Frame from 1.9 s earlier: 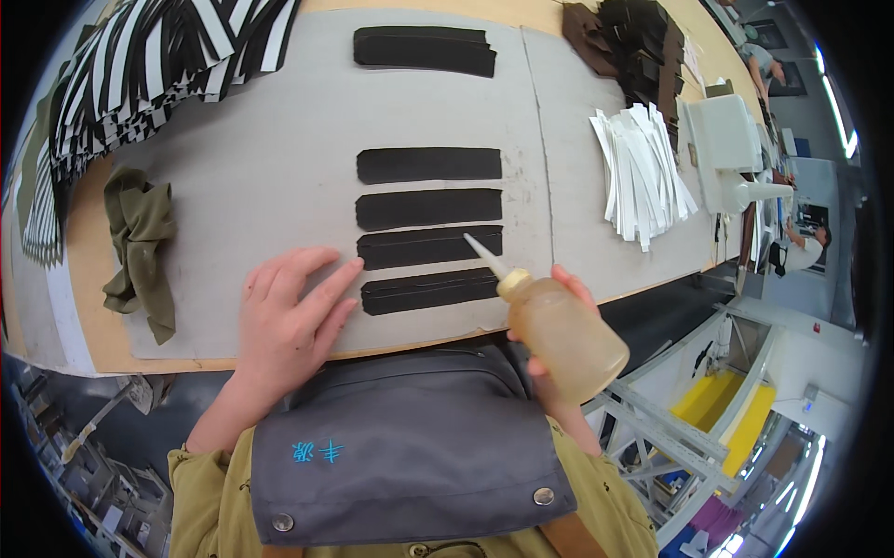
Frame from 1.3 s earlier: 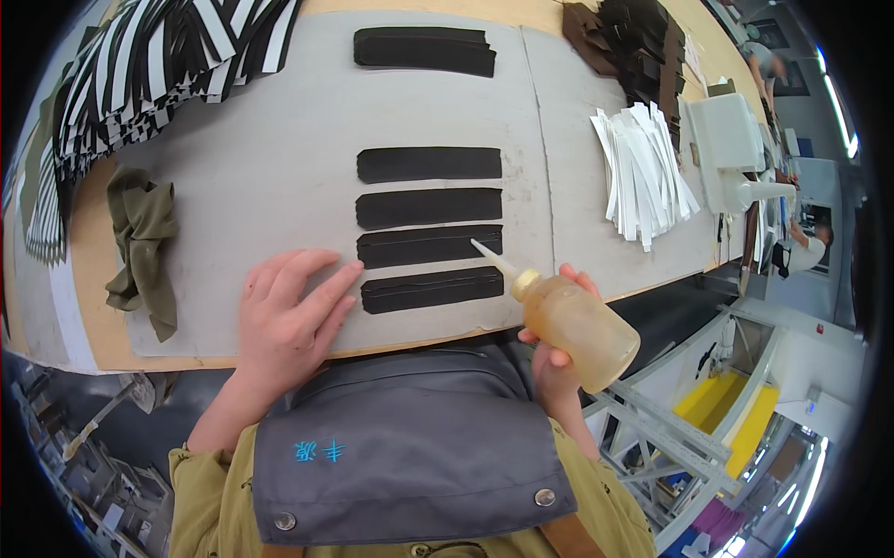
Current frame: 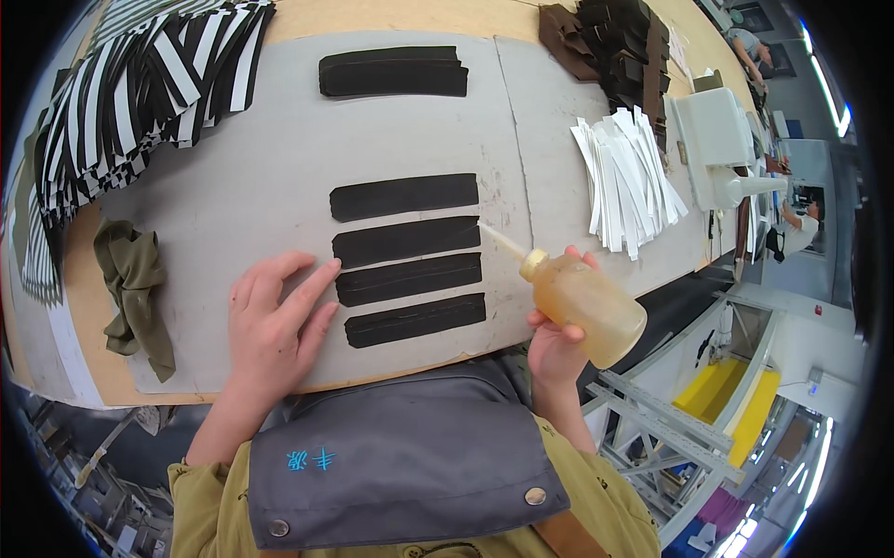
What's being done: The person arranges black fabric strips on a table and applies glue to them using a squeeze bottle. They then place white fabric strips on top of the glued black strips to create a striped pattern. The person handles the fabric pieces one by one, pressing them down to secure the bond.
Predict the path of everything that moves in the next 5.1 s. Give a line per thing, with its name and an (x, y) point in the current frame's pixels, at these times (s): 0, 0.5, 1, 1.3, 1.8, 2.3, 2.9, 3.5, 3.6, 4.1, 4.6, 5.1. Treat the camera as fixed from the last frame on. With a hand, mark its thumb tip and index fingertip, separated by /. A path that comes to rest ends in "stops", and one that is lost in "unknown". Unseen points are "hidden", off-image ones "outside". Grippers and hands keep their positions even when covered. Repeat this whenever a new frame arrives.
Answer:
translucent glue squeeze bottle: (583, 307) (562, 316) (503, 326) (454, 339) (574, 322) (551, 323) (473, 316) (586, 264) (583, 268) (562, 279) (504, 282) (445, 298)
left hand: (325, 305)/(332, 266) (324, 306)/(332, 269) (329, 309)/(336, 271) (330, 311)/(338, 270) (323, 307)/(330, 269) (322, 308)/(333, 272) (326, 310)/(333, 272) (316, 262)/(326, 224) (315, 261)/(326, 226) (312, 262)/(327, 230) (315, 263)/(331, 228) (321, 264)/(333, 228)
right hand: (579, 333)/(583, 252) (540, 347)/(563, 251) (446, 373)/(488, 254) (401, 387)/(429, 265) (538, 356)/(575, 259) (517, 360)/(549, 257) (443, 371)/(457, 238) (590, 282)/(579, 220) (579, 284)/(578, 220) (536, 304)/(556, 223) (438, 330)/(490, 216) (387, 344)/(428, 219)

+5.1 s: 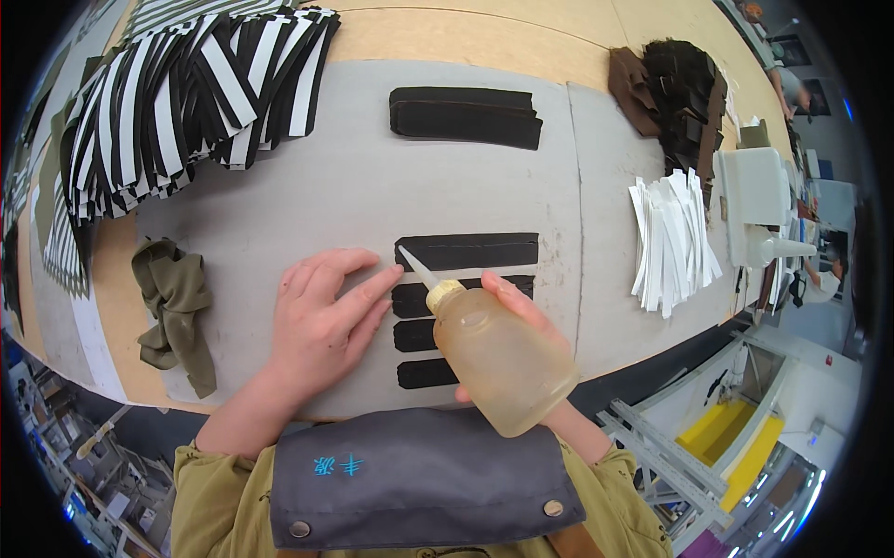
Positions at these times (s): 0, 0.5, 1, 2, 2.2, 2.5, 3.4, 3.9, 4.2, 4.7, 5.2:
translucent glue squeeze bottle: (499, 356) (616, 348) (594, 345) (708, 293) (719, 295) (718, 281) stops
bunch of white fabric strips: hidden hidden hidden hidden hidden hidden (695, 219) (697, 250) (574, 336) (431, 397) (434, 422)
white fabric strip: hidden hidden hidden hidden hidden hidden hidden hidden (609, 337) (540, 372) (489, 406)
left hand: (376, 303)/(393, 272) (368, 298)/(388, 273) (371, 297)/(389, 273) (361, 298)/(373, 265) (351, 292)/(361, 257) (345, 282)/(354, 249) (335, 272)/(346, 245) (370, 325)/(383, 301) (540, 404)/(546, 310) (449, 388)/(476, 367) (452, 423)/(457, 416)
right hand: (437, 390)/(492, 279) (590, 375)/(619, 286) (561, 376)/(596, 282) (743, 304)/(700, 252) (730, 273)/(742, 266) (716, 252)/(738, 249) (697, 239)/(704, 231) (688, 277)/(668, 272) (590, 374)/(557, 374) (525, 400)/(487, 393) (485, 417)/(483, 407)

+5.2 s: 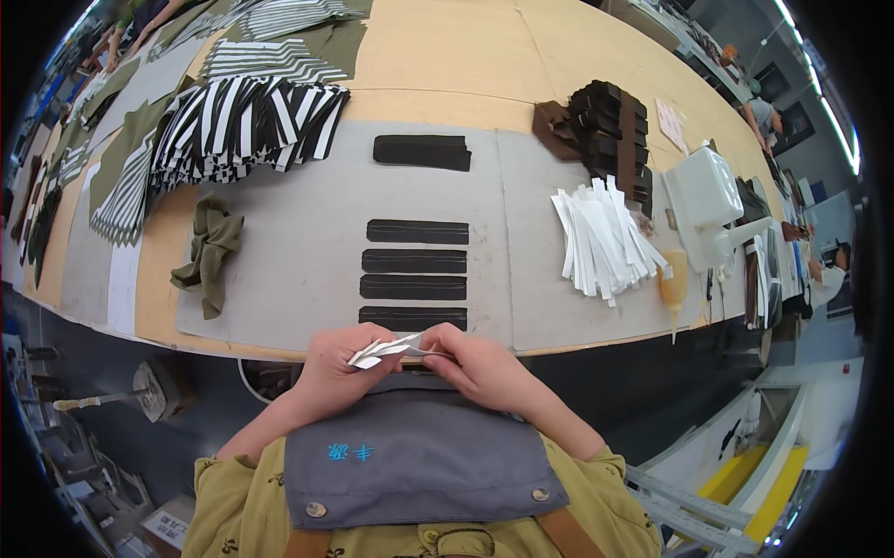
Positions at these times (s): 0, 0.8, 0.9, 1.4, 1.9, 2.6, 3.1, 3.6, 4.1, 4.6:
bunch of white fabric strips: (380, 352) (358, 371) (357, 371) (357, 366) (357, 362) (355, 358) (357, 357) (353, 359) (403, 352) (404, 356)
white fabric strip: (430, 353) (396, 327) (395, 327) (394, 320) (394, 320) (406, 317) (405, 317) (416, 315) stops
left hand: (395, 357)/(400, 350) (349, 362)/(365, 338) (349, 361)/(366, 336) (349, 356)/(365, 331) (346, 355)/(365, 325) (343, 352)/(363, 324) (346, 352)/(369, 325) (335, 357)/(364, 327) (384, 353)/(421, 319) (388, 354)/(421, 324)
right hand: (425, 359)/(428, 359) (407, 330)/(415, 328) (402, 330)/(410, 329) (396, 320)/(409, 323) (397, 321)/(408, 323) (425, 317)/(441, 319) (424, 319)/(441, 320) (444, 312)/(470, 299) (472, 347)/(472, 334) (472, 350)/(465, 334)

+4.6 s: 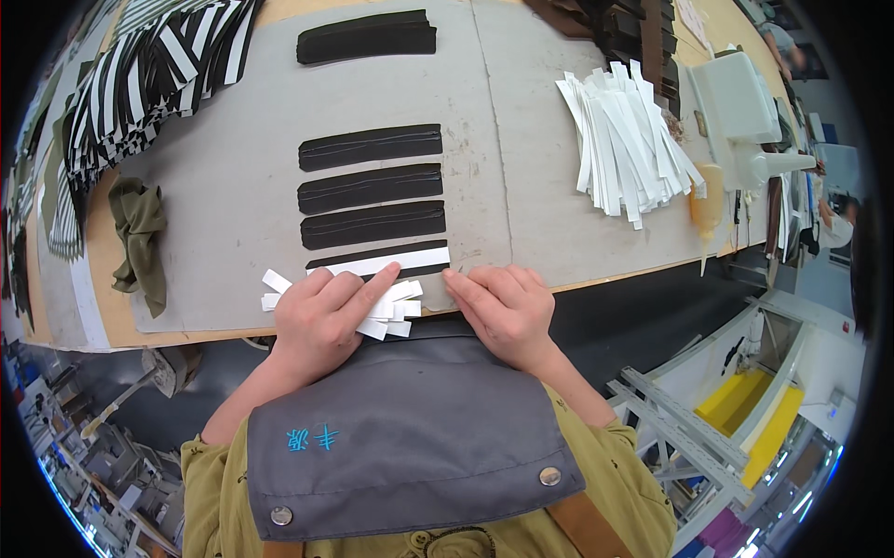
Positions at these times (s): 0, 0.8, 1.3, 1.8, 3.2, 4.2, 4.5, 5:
bunch of white fabric strips: (377, 308) (390, 303) (342, 283) (380, 277) (323, 264) (314, 287) (323, 292) (322, 290)
white fabric strip: hidden hidden hidden (427, 298) (415, 285) (384, 225) (395, 215) (387, 224)
left hand: (359, 306)/(392, 267) (380, 296)/(405, 257) (348, 297)/(346, 277) (377, 294)/(399, 299) (361, 276)/(360, 275) (301, 282)/(319, 251) stops
right hand: (462, 290)/(450, 274) (468, 279)/(463, 266) (474, 269)/(472, 250) (415, 283)/(419, 273) (384, 295)/(381, 296) (369, 226)/(381, 218) (375, 216)/(391, 215) (357, 221)/(378, 221)

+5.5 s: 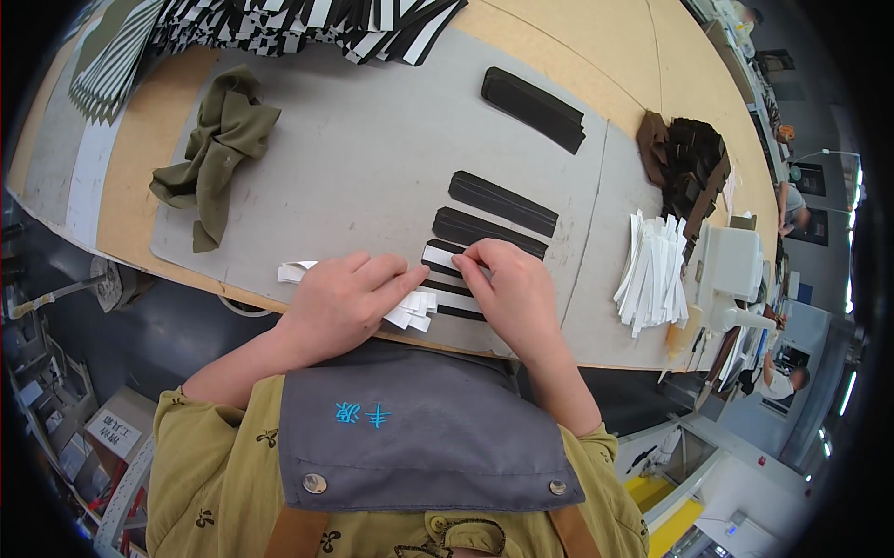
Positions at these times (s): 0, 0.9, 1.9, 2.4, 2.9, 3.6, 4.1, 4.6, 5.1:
bunch of white fabric strips: (400, 307) (397, 300) (387, 299) (432, 314) (452, 299) (473, 300) (427, 242) (448, 258) (415, 287)
white fabric strip: (465, 266) (458, 263) (472, 268) (484, 267) stops
left hand: (387, 294)/(420, 270) (375, 292)/(425, 262) (372, 289)/(419, 260) (416, 297)/(471, 274) (435, 286)/(487, 266) (466, 296)/(510, 276) (430, 255)/(424, 228) (443, 274)/(430, 276) (458, 300)/(454, 300)
right hand: (459, 259)/(471, 265) (455, 259)/(471, 269) (490, 270)/(507, 278) (537, 295)/(551, 298) (510, 317)/(521, 301) (512, 320)/(527, 294) (523, 304)/(532, 283) (525, 305)/(534, 285) (465, 319)/(460, 309)

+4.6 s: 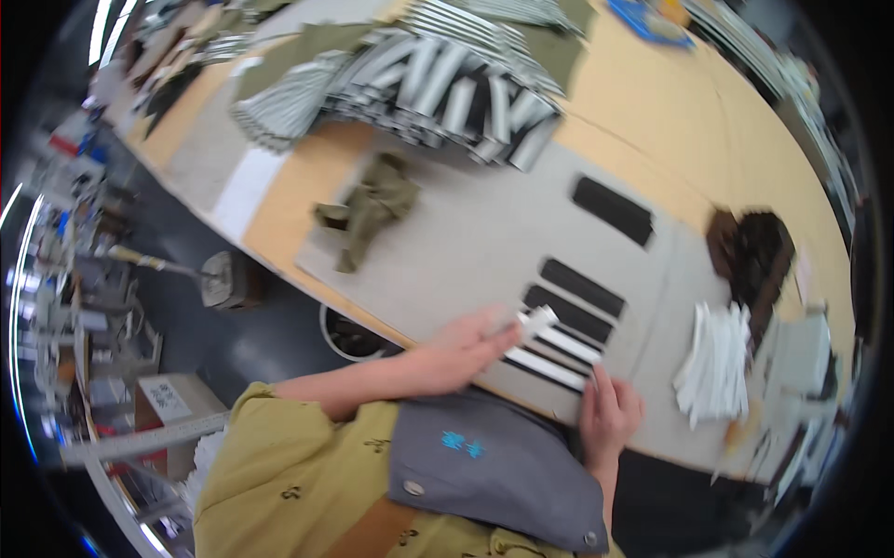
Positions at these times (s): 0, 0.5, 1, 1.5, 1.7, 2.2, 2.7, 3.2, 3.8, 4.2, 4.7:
bunch of white fabric strips: (525, 322) (494, 338) (478, 352) (483, 350) (496, 356) (512, 344) (492, 323) (509, 340) (501, 332) (502, 333) (503, 325)
white fabric strip: hidden (533, 343) (532, 360) (533, 360) (550, 354) (594, 360) (552, 351) (545, 350) (543, 314) stops
left hand: (518, 331)/(510, 337) (526, 355)/(523, 358) (516, 321)/(536, 337) (519, 331)/(537, 342) (537, 355)/(546, 353) (536, 339)/(546, 346) (526, 323)/(528, 320) (506, 347)/(517, 336) (486, 327)/(515, 308) (487, 327)/(514, 307) (488, 324)/(520, 297)
right hand: (589, 384)/(599, 364) (529, 373)/(527, 367) (544, 369)/(534, 384) (540, 373)/(534, 383) (543, 381)/(545, 386) (578, 361)/(559, 366) (546, 360)/(535, 403) (551, 348)/(555, 349) (550, 313)/(560, 321) stops

